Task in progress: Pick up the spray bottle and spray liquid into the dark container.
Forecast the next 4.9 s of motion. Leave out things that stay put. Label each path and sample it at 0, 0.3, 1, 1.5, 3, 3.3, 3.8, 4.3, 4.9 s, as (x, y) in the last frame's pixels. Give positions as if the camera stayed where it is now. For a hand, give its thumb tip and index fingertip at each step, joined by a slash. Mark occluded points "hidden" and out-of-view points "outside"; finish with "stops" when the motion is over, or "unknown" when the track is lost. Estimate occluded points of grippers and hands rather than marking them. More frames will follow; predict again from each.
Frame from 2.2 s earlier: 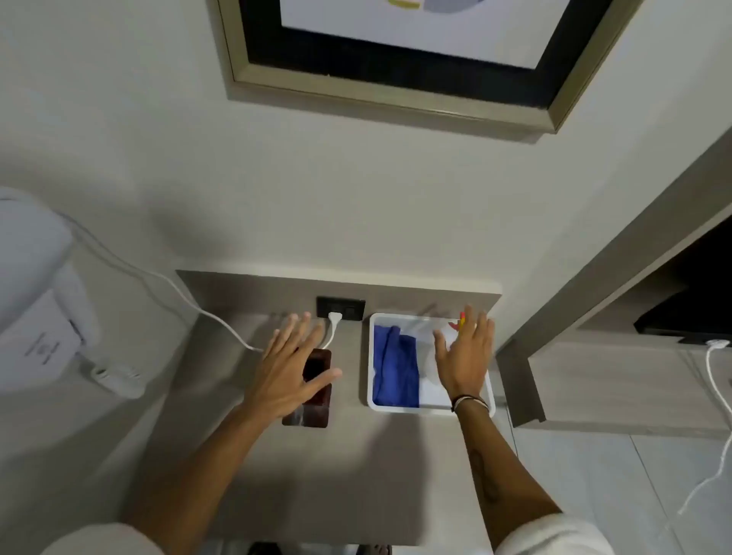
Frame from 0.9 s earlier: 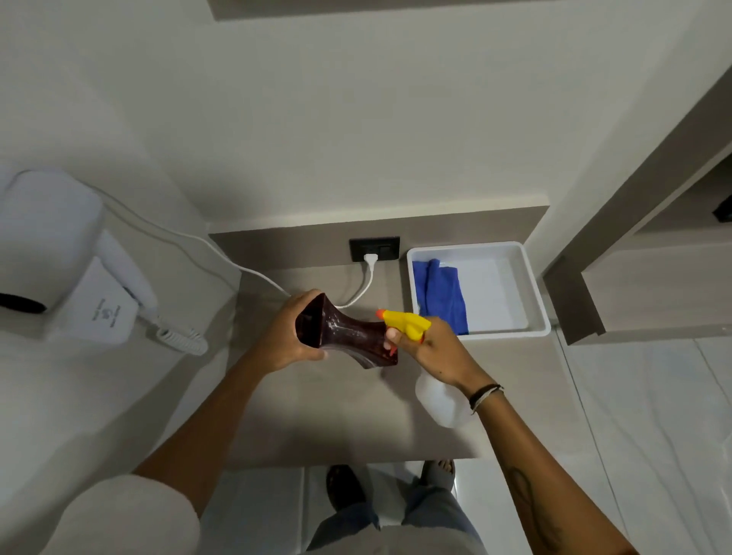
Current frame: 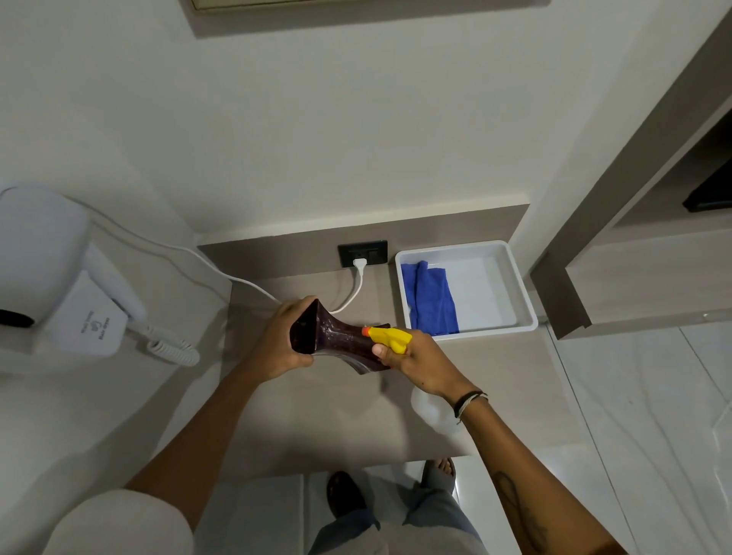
spray bottle with yellow trigger head: (421, 379) (426, 381) (415, 384) (422, 383) (420, 382) (424, 383) (425, 382) (413, 382) (459, 342)
left hand: (311, 364)/(314, 301) (314, 363)/(315, 301) (320, 330)/(306, 309) (316, 374)/(303, 316) (321, 333)/(307, 299) (324, 355)/(310, 303) (322, 370)/(314, 312) (332, 328)/(307, 331) (347, 357)/(316, 323)
right hand: (375, 345)/(369, 326) (381, 344)/(374, 325) (361, 360)/(355, 343) (372, 356)/(371, 341) (361, 360)/(371, 353) (367, 363)/(375, 349) (375, 361)/(384, 356) (357, 367)/(374, 365) (438, 312)/(440, 297)

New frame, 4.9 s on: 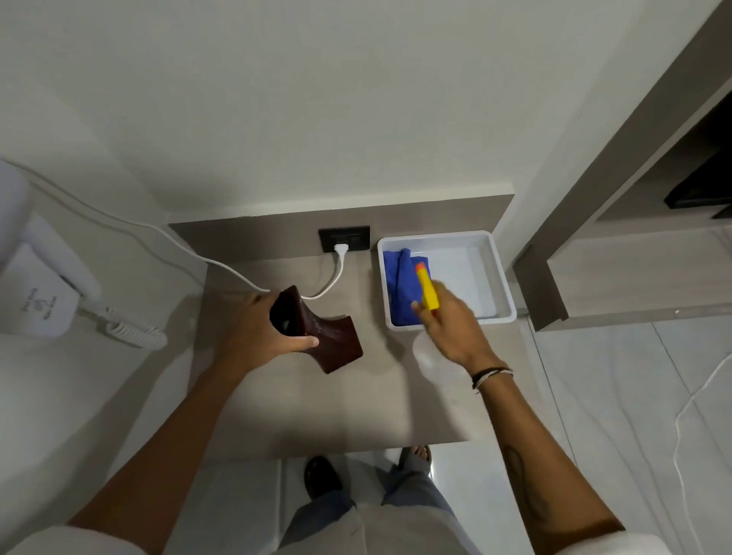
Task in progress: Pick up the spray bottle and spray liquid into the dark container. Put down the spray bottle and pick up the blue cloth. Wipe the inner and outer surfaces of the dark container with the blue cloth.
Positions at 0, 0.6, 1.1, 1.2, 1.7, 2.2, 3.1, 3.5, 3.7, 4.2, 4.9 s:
dark red vase: (316, 332) (323, 331) (324, 327) (324, 327) (324, 327) (313, 333) (309, 350) (315, 352) (304, 356) (306, 349) (305, 341)
spray bottle with yellow trigger head: (437, 332) (468, 270) stops
blue cloth: (405, 286) (405, 286) (405, 286) (405, 286) (405, 286) (406, 282) (290, 368) (299, 366) (348, 358) (367, 362) (327, 348)
left hand: (321, 344)/(290, 309) (342, 355)/(311, 291) (345, 357)/(312, 294) (344, 355)/(312, 294) (344, 344)/(313, 292) (307, 355)/(285, 300) (295, 373)/(275, 318) (301, 377)/(281, 322) (295, 385)/(273, 326) (287, 339)/(268, 304) (285, 368)/(271, 320)
right hand: (416, 301)/(419, 285) (462, 252)/(467, 237) (433, 257)/(458, 227) (400, 276)/(407, 245) (391, 293)/(399, 262) (418, 285)/(431, 250) (297, 398)/(296, 335) (304, 394)/(305, 334) (351, 395)/(352, 339) (372, 361)/(384, 325) (336, 382)/(334, 328)

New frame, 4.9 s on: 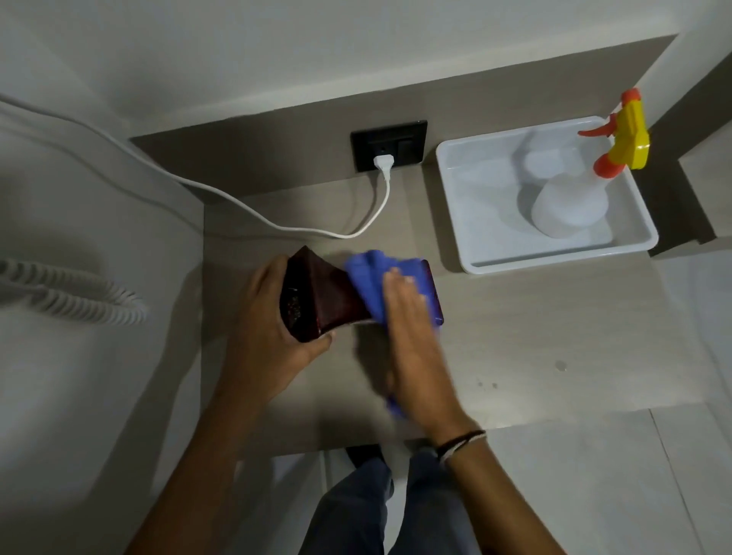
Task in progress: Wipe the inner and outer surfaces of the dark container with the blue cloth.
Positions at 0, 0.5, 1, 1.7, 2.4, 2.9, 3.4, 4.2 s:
blue cloth: (389, 307) (398, 304) (450, 321) (349, 299) (407, 291) (404, 296) (354, 299) (437, 320)
left hand: (329, 338)/(301, 270) (335, 341)/(303, 270) (342, 318)/(300, 274) (324, 330)/(314, 259) (311, 343)/(306, 276) (311, 339)/(298, 274) (327, 334)/(307, 266) (330, 311)/(318, 256)
right hand: (403, 352)/(398, 276) (394, 340)/(400, 267) (454, 324)/(470, 275) (355, 337)/(359, 252) (410, 334)/(414, 265) (399, 340)/(399, 264) (366, 344)/(361, 262) (439, 327)/(459, 274)

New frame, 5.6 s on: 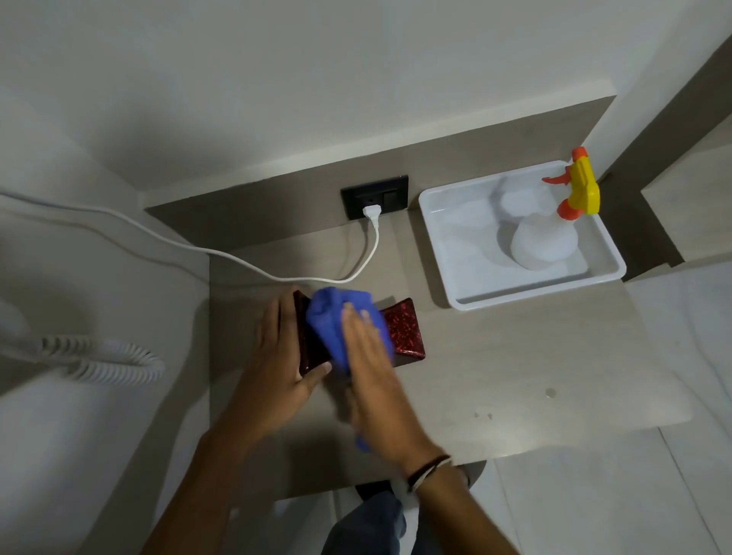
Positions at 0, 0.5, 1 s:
dark red vase: (359, 333) (354, 328) (348, 314)
blue cloth: (347, 338) (372, 327) (456, 318)
left hand: (322, 364)/(294, 307) (330, 367)/(301, 292) (345, 355)/(336, 269)
right hand: (359, 381)/(356, 314) (382, 370)/(380, 308) (474, 327)/(469, 272)

